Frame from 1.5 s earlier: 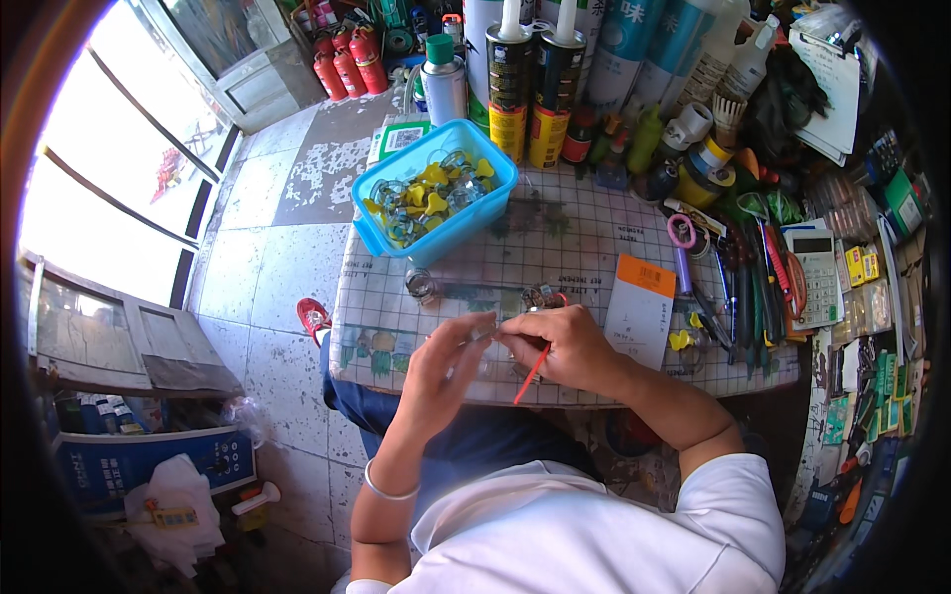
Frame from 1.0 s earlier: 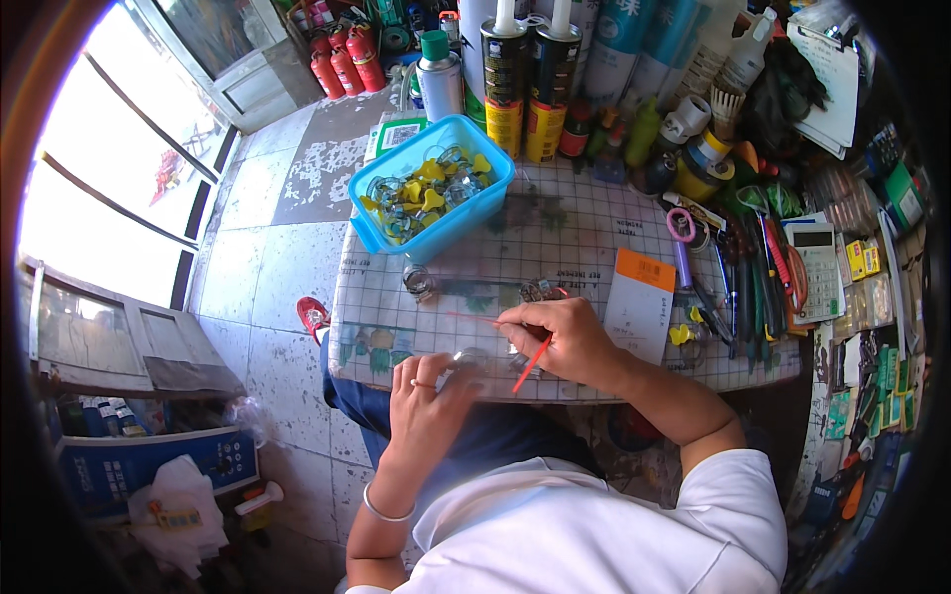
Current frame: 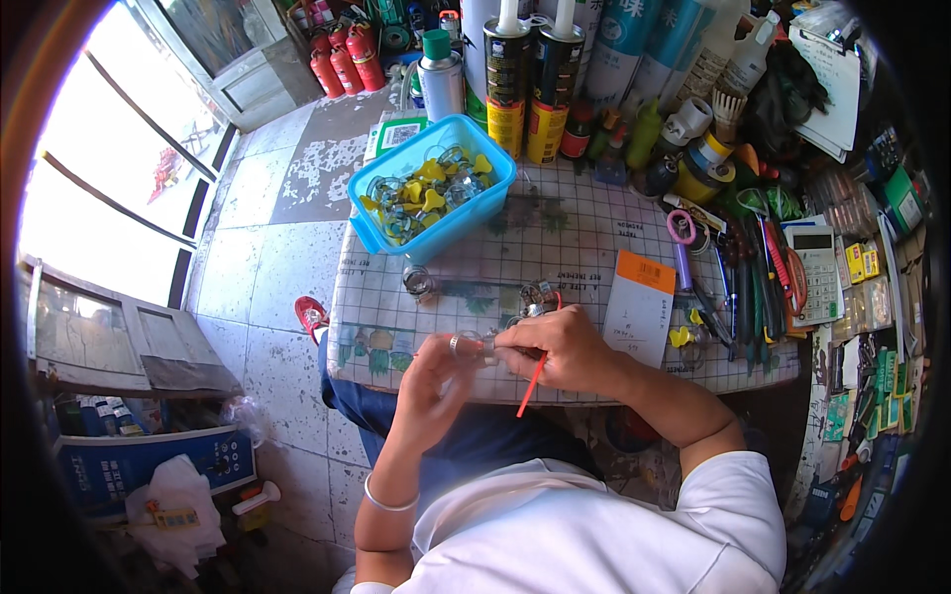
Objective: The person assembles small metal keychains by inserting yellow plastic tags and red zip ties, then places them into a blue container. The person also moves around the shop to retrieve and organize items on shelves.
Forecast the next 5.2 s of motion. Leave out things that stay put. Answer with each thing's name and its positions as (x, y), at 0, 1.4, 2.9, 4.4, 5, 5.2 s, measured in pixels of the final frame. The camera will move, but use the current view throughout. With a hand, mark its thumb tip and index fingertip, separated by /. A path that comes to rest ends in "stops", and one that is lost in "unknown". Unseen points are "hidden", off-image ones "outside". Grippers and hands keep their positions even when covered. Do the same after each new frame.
bunch of metal hose clamps on a red tie: (536, 304) (531, 317) (531, 325) (524, 352) (530, 361) (517, 360)
metal hose clamp: (483, 349) (516, 357) (521, 359) hidden hidden hidden
metal hose clamp: (419, 281) (419, 281) (423, 307) hidden hidden hidden
left hand: (471, 370)/(473, 350) (427, 325)/(431, 319) (434, 326)/(421, 305) (461, 322)/(463, 314) (523, 349)/(516, 316) (502, 337)/(504, 321)
right hand: (506, 356)/(501, 344) (524, 346)/(507, 345) (515, 330)/(502, 327) (513, 318)/(512, 310) (518, 312)/(523, 334) (498, 313)/(497, 314)

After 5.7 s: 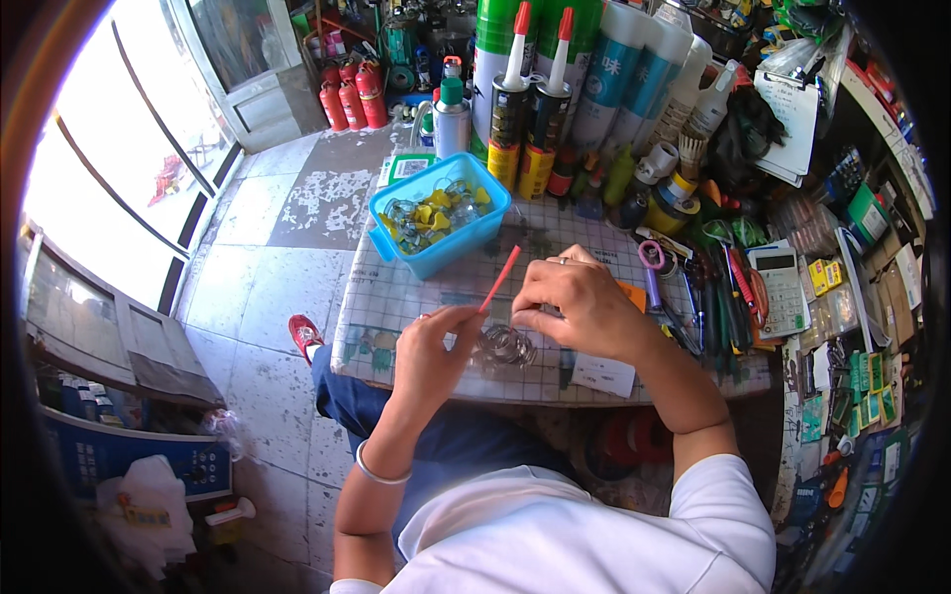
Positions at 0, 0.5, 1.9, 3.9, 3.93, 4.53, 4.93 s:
bunch of metal hose clamps on a red tie: (504, 343) (498, 338) (491, 341) (491, 336) (491, 336) (483, 343) (478, 342)
left hand: (476, 325)/(480, 317) (494, 327)/(496, 322) (466, 330)/(476, 323) (469, 344)/(478, 334) (469, 344)/(478, 334) (478, 334)/(471, 330) (457, 330)/(447, 330)
right hand: (518, 324)/(527, 312) (484, 300)/(494, 282) (491, 321)/(481, 319) (494, 317)/(489, 310) (494, 316)/(490, 311) (493, 316)/(493, 310) (507, 302)/(503, 292)

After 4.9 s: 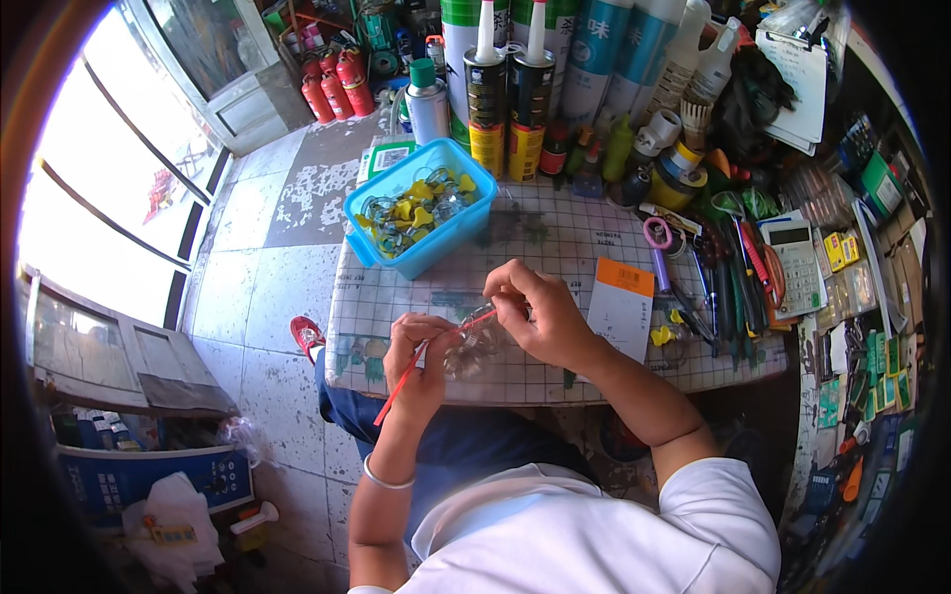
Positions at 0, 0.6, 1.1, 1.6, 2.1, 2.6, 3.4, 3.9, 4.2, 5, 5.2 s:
left hand: (449, 333)/(438, 335) (464, 330)/(463, 322) (465, 336)/(465, 332) (460, 340)/(452, 336) (461, 341)/(468, 325) (464, 333)/(462, 322) (407, 321)/(431, 347) (462, 334)/(461, 318) (470, 340)/(468, 325) (458, 332)/(454, 327) (463, 347)/(457, 335)
right hand: (499, 301)/(494, 291) (488, 311)/(488, 300) (482, 323)/(475, 308) (488, 371)/(492, 358) (480, 336)/(467, 312) (488, 320)/(475, 309) (502, 316)/(504, 315) (485, 327)/(477, 319) (482, 329)/(469, 315) (510, 337)/(502, 337) (502, 352)/(500, 350)

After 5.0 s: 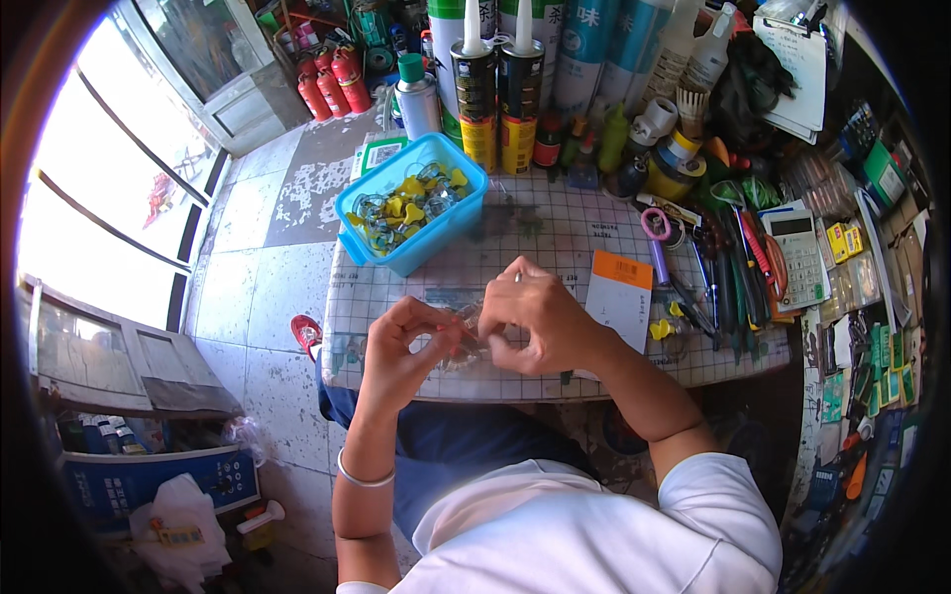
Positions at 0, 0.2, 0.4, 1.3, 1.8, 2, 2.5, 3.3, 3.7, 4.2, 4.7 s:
bunch of metal hose clamps on a red tie: (465, 340) (463, 339) (468, 338) (467, 336) (468, 339) (467, 338) (467, 338) (481, 324) (483, 311) (422, 245) (430, 178)
left hand: (451, 329)/(446, 324) (456, 344)/(450, 332) (449, 343)/(447, 332) (448, 325)/(436, 332) (443, 312)/(431, 320) (445, 315)/(437, 312) (453, 324)/(448, 319) (464, 336)/(463, 295) (469, 319)/(471, 305) (397, 214)/(409, 211) (411, 208)/(415, 182)
right hand: (503, 333)/(495, 334) (496, 349)/(493, 347) (480, 336)/(471, 319) (468, 333)/(464, 306) (467, 332)/(461, 302) (470, 316)/(458, 300) (476, 322)/(475, 316) (491, 284)/(482, 266) (497, 273)/(495, 247) (506, 264)/(510, 240) (495, 277)/(499, 249)

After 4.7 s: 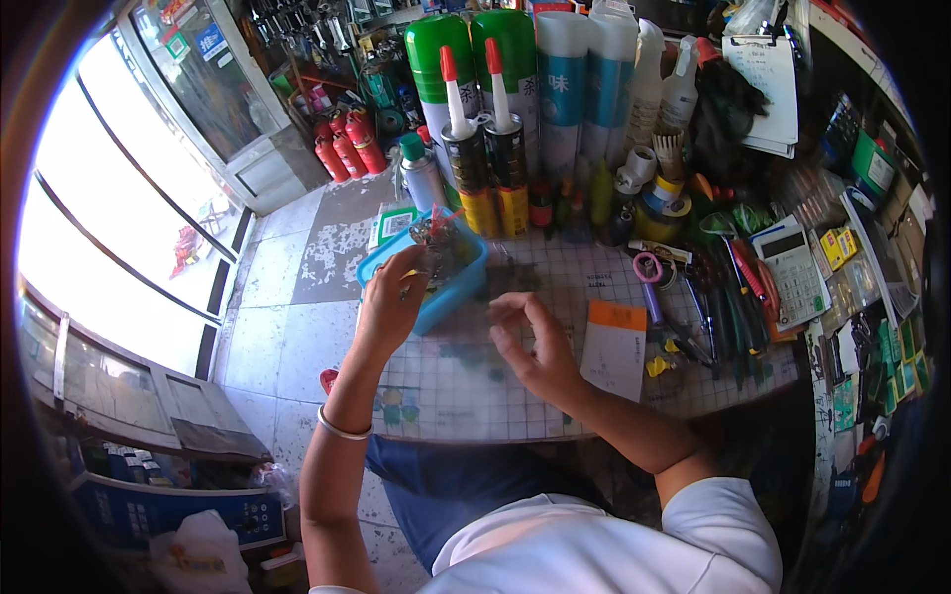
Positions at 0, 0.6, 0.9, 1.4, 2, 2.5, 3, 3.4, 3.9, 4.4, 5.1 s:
bunch of metal hose clamps on a red tie: (437, 247) (441, 243) (441, 243) (441, 243) (441, 243) (441, 243) (460, 262) (489, 485) outside hidden hidden
blue plastic container of clamps: (431, 275) (431, 275) (431, 275) (431, 275) (431, 275) (431, 275) (440, 280) (447, 486) outside hidden hidden
hose clamps with yellow wing tabs: (663, 362) (663, 362) (663, 362) (666, 366) (558, 389) (376, 398) (291, 426) (252, 378) (424, 587) outside hidden
left hand: (422, 273)/(425, 250) (435, 319)/(434, 301) (474, 367)/(484, 360) (487, 370)/(496, 358) (514, 418)/(527, 391) (365, 397)/(382, 386) (289, 420)/(301, 418) (252, 399)/(265, 380) (431, 588)/outside outside unknown
right hand: (496, 331)/(498, 307) (507, 361)/(504, 331) (687, 363)/(691, 355) (667, 391)/(679, 383) (580, 416)/(583, 403) (542, 357)/(541, 340) (491, 323)/(491, 330) (470, 515)/(494, 505) outside unknown

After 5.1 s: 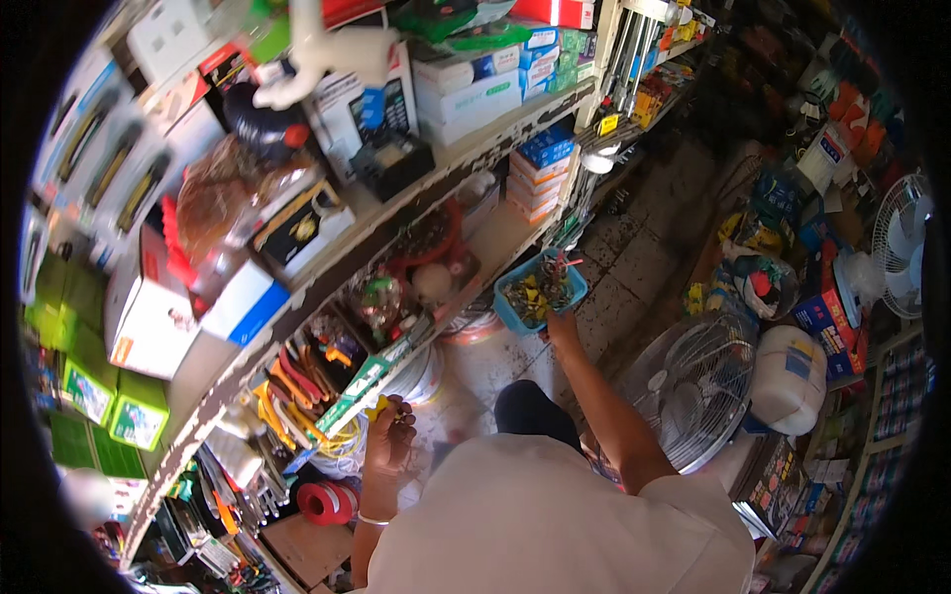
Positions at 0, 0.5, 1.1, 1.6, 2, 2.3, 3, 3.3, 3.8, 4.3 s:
bunch of metal hose clamps on a red tie: (554, 276) (502, 217) stops
blue plastic container of clamps: (539, 293) (495, 223) (488, 234) stops
hose clamps with yellow wing tabs: (386, 408) (428, 358) (464, 351) (475, 343) (473, 278) (485, 283) (489, 314) stops
white tape roll in clear plastic bag: hidden hidden hidden hidden (483, 252) (496, 258) (500, 289) stops
small white tape roll: hidden hidden (471, 192) (471, 192) (471, 192) (471, 192) (481, 169) (477, 145) hidden hidden
left hand: (389, 410)/(392, 403) (429, 352)/(432, 345) (469, 337)/(468, 331) (480, 330)/(479, 322) (488, 266)/(483, 265) (502, 268)/(489, 266) (501, 302)/(490, 296) (504, 299)/(496, 296) stops
right hand: (541, 312)/(540, 313) (497, 248)/(503, 252) (456, 183)/(449, 171) (472, 140)/(470, 128) (499, 227)/(479, 218) (507, 251)/(483, 235) (467, 173)/(463, 154) (465, 126)/(465, 129) (453, 197)/(452, 182) (460, 121)/(460, 119)

